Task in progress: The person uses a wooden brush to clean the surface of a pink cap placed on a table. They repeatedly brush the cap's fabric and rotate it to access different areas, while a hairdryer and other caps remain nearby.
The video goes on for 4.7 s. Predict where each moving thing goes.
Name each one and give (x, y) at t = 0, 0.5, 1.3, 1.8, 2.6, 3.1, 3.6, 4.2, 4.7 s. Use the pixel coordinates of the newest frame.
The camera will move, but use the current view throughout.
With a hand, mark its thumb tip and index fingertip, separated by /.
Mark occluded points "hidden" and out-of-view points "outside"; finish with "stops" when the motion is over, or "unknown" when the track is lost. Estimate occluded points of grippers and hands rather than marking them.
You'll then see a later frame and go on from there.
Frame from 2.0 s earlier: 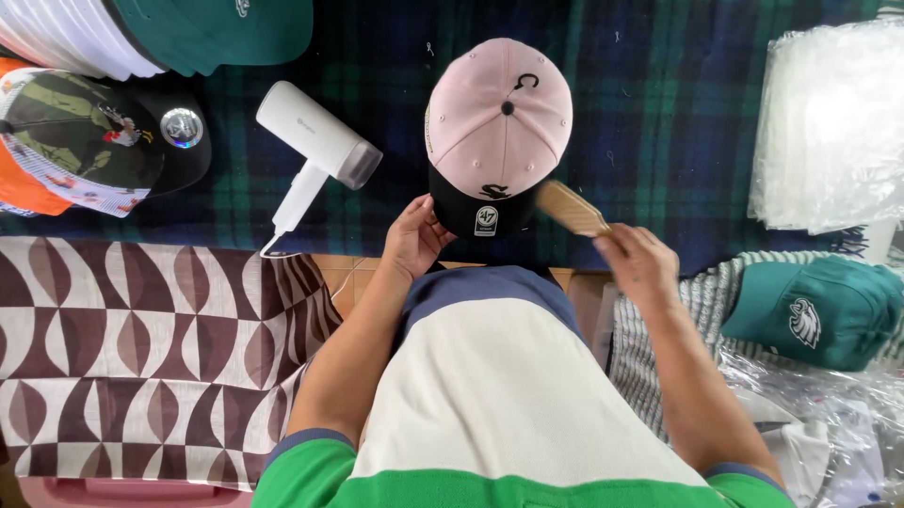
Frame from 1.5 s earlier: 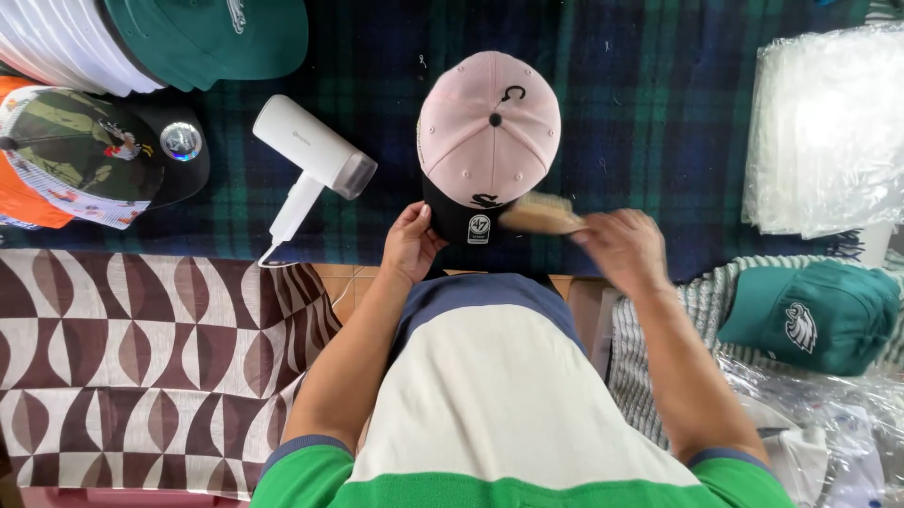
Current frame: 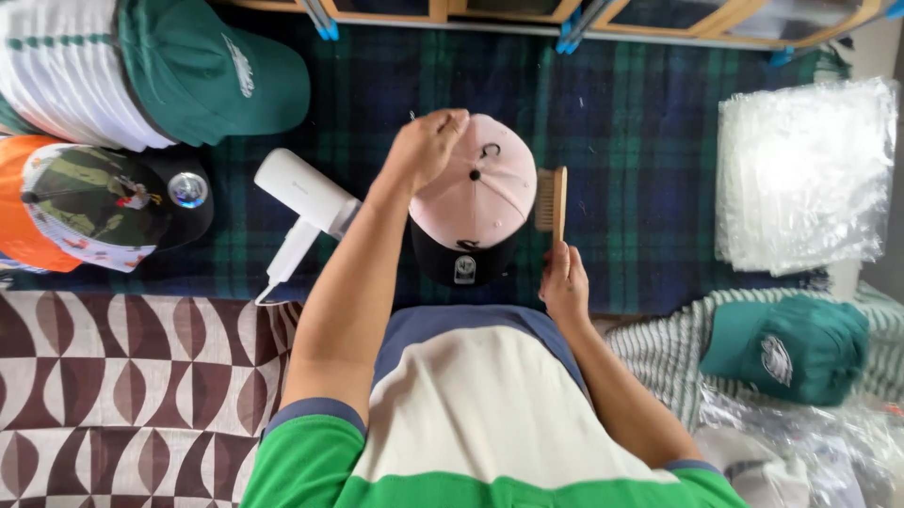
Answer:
wooden brush: (555, 209) (559, 141) (521, 99) (499, 86) (513, 135) (528, 119) (549, 139) (550, 206) (551, 198)
left hand: (463, 118)/(467, 115) (510, 167)/(501, 156) (489, 191)/(494, 179) (493, 198)/(497, 176) (492, 196)/(492, 183) stops
right hand: (566, 244)/(547, 261) (577, 199)/(589, 167) (558, 117)/(549, 110) (536, 87)/(529, 89) (547, 176)/(541, 159) (558, 161)/(552, 142) (574, 172)/(569, 162) (556, 250)/(554, 230) (554, 234)/(555, 220)

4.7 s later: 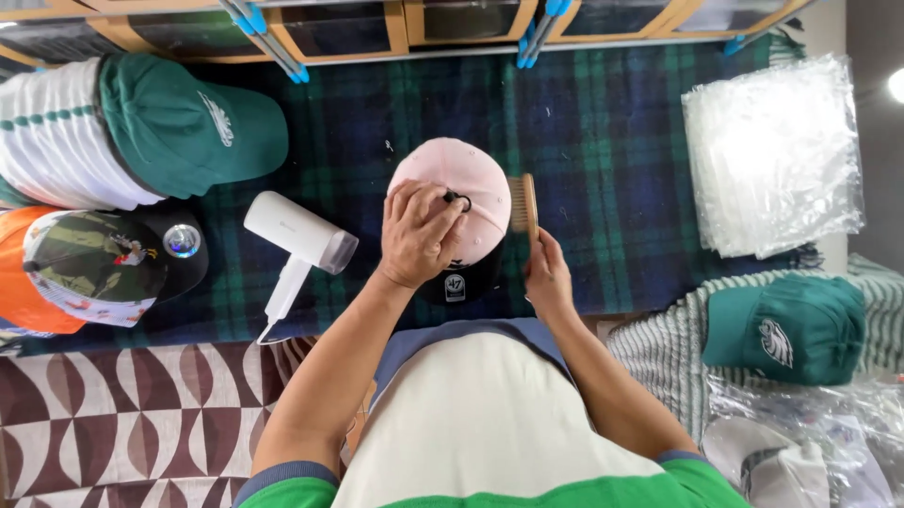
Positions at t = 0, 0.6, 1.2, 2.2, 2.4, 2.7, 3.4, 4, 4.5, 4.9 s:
wooden brush: (527, 209) (519, 191) (488, 149) (497, 225) (515, 245) (516, 271) (518, 220) (526, 244) (520, 201) (503, 146)
left hand: (465, 216)/(463, 204) (460, 213)/(459, 203) (459, 217)/(459, 207) (459, 176)/(452, 151) (453, 173)/(448, 145) (452, 172)/(447, 145) (448, 172)/(444, 146) (438, 163)/(441, 146) (392, 246)/(394, 230) (373, 242)/(374, 227)
right hand: (535, 244)/(534, 230) (532, 241)/(537, 215) (509, 162)/(508, 161) (518, 266)/(515, 255) (533, 281)/(532, 267) (542, 297)/(546, 291) (531, 255)/(535, 238) (533, 278)/(528, 277) (533, 229)/(522, 245) (528, 181)/(528, 189)

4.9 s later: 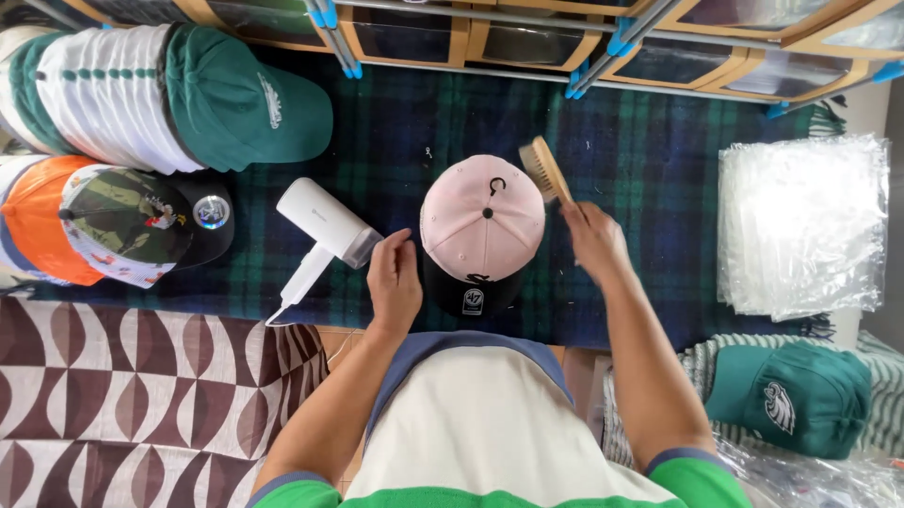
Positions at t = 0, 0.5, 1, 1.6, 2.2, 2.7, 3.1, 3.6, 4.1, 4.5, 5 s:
wooden brush: (547, 172) (399, 109) (474, 153) (463, 142) (504, 187) (461, 150) (444, 153) (496, 198) (413, 190) (436, 156) (443, 144)
left hand: (406, 244)/(409, 230) (417, 154)/(425, 153) (447, 179)/(427, 185) (451, 138)/(436, 145) (478, 189)/(461, 193) (446, 143)/(426, 164) (412, 173)/(402, 189) (465, 216)/(447, 218) (394, 203)/(392, 226) (407, 177)/(393, 194) (429, 139)/(408, 159)
right hand: (566, 210)/(563, 218) (476, 189)/(482, 147) (492, 233)/(497, 229) (494, 233)/(495, 229) (496, 234)/(501, 227) (496, 231)/(498, 227) (498, 229)/(501, 224) (495, 226)/(501, 223) (495, 225)/(498, 223) stops

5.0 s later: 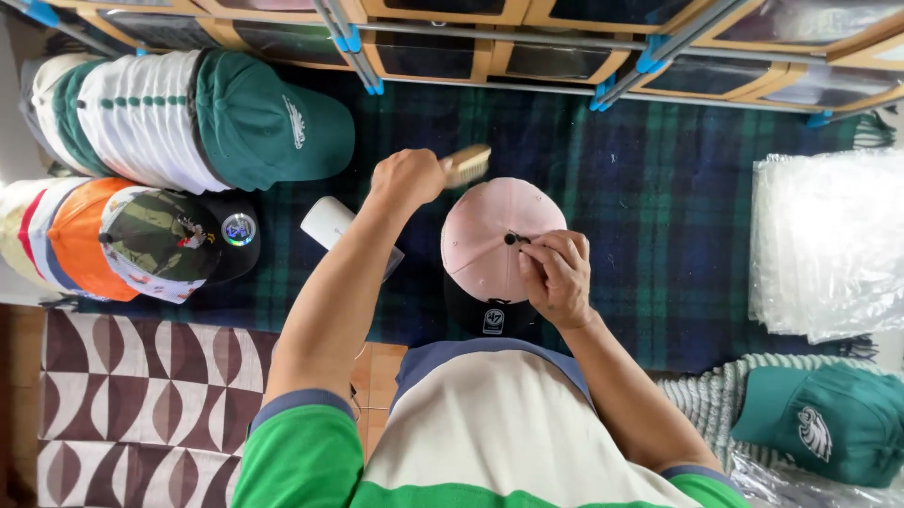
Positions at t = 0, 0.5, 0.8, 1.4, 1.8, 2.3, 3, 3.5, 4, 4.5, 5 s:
wooden brush: (463, 165) (498, 222) (427, 244) (425, 260) (432, 228) (466, 241) (483, 171) (479, 243) (432, 280) (504, 262) (458, 285)
left hand: (450, 161)/(428, 180) (475, 251)/(453, 258) (408, 263)/(419, 291) (414, 286)/(426, 306) (416, 260)/(427, 277) (447, 276)/(438, 285) (455, 174)/(441, 196) (465, 292)/(462, 296) (426, 313)/(445, 325) (484, 302)/(478, 304) (447, 319)/(449, 317)
right hand: (522, 251)/(523, 246) (541, 209)/(541, 197) (538, 214)/(539, 187) (530, 215)/(536, 186) (535, 211)/(534, 186) (536, 216)/(537, 189) (549, 211)/(548, 197) stops

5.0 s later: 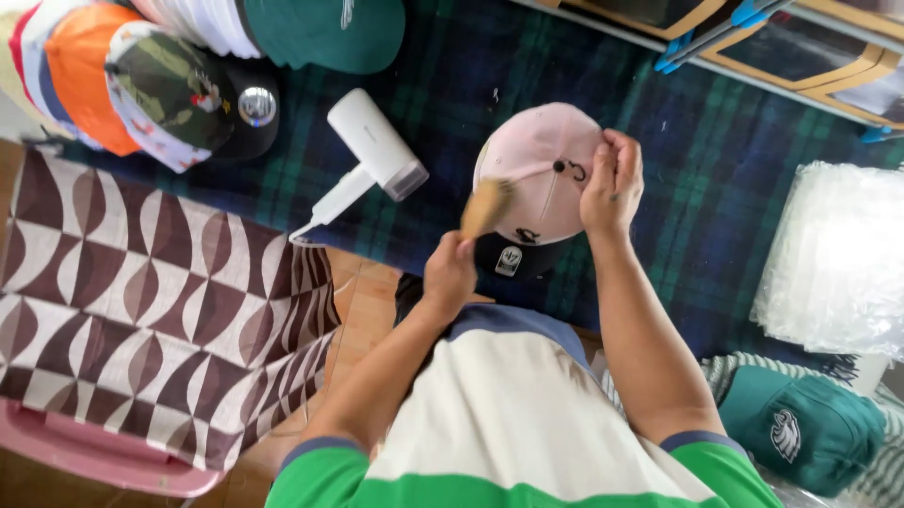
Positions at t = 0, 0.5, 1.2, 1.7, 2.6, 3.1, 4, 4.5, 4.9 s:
wooden brush: (484, 210) (449, 218) (453, 168) (508, 121) (484, 124) (496, 99) (631, 165) (575, 208) (625, 225)
pink cap with black brim: (534, 186) (537, 189) (534, 184) (536, 187) (538, 184) (558, 165) (555, 181) (548, 192) (545, 188)
left hand: (466, 242)/(467, 243) (436, 254)/(437, 252) (437, 206)/(442, 225) (481, 158)/(478, 160) (460, 127)/(438, 160) (511, 158)/(519, 155) (566, 131)/(571, 109) (547, 111)/(552, 106) (486, 130)/(493, 139)
right hand: (608, 146)/(608, 135) (608, 148)/(607, 136) (606, 145)/(605, 133) (608, 151)/(608, 133) (611, 148)/(609, 136) (526, 179)/(535, 132) (645, 208)/(632, 205) (597, 263)/(589, 248) (619, 277)/(615, 268)

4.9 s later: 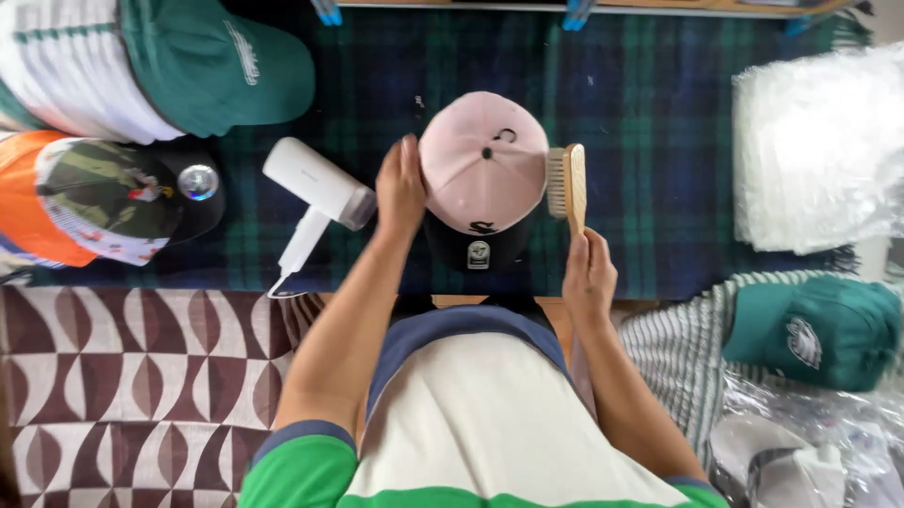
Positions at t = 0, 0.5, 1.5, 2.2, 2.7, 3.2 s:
wooden brush: (569, 188) (428, 267) (633, 207) (572, 171) hidden hidden
pink cap with black brim: (482, 176) (483, 176) (482, 178) (480, 178) (485, 124) (484, 56)
left hand: (408, 139)/(421, 145) (381, 212)/(426, 218) (425, 225)/(430, 225) (410, 172)/(412, 163) (417, 103)/(422, 91) (418, 36)/(420, 44)
right hand: (580, 239)/(576, 231) (466, 288)/(469, 270) (639, 242)/(649, 240) (558, 158)/(544, 149) (565, 96)/(533, 102) (558, 32)/(533, 47)

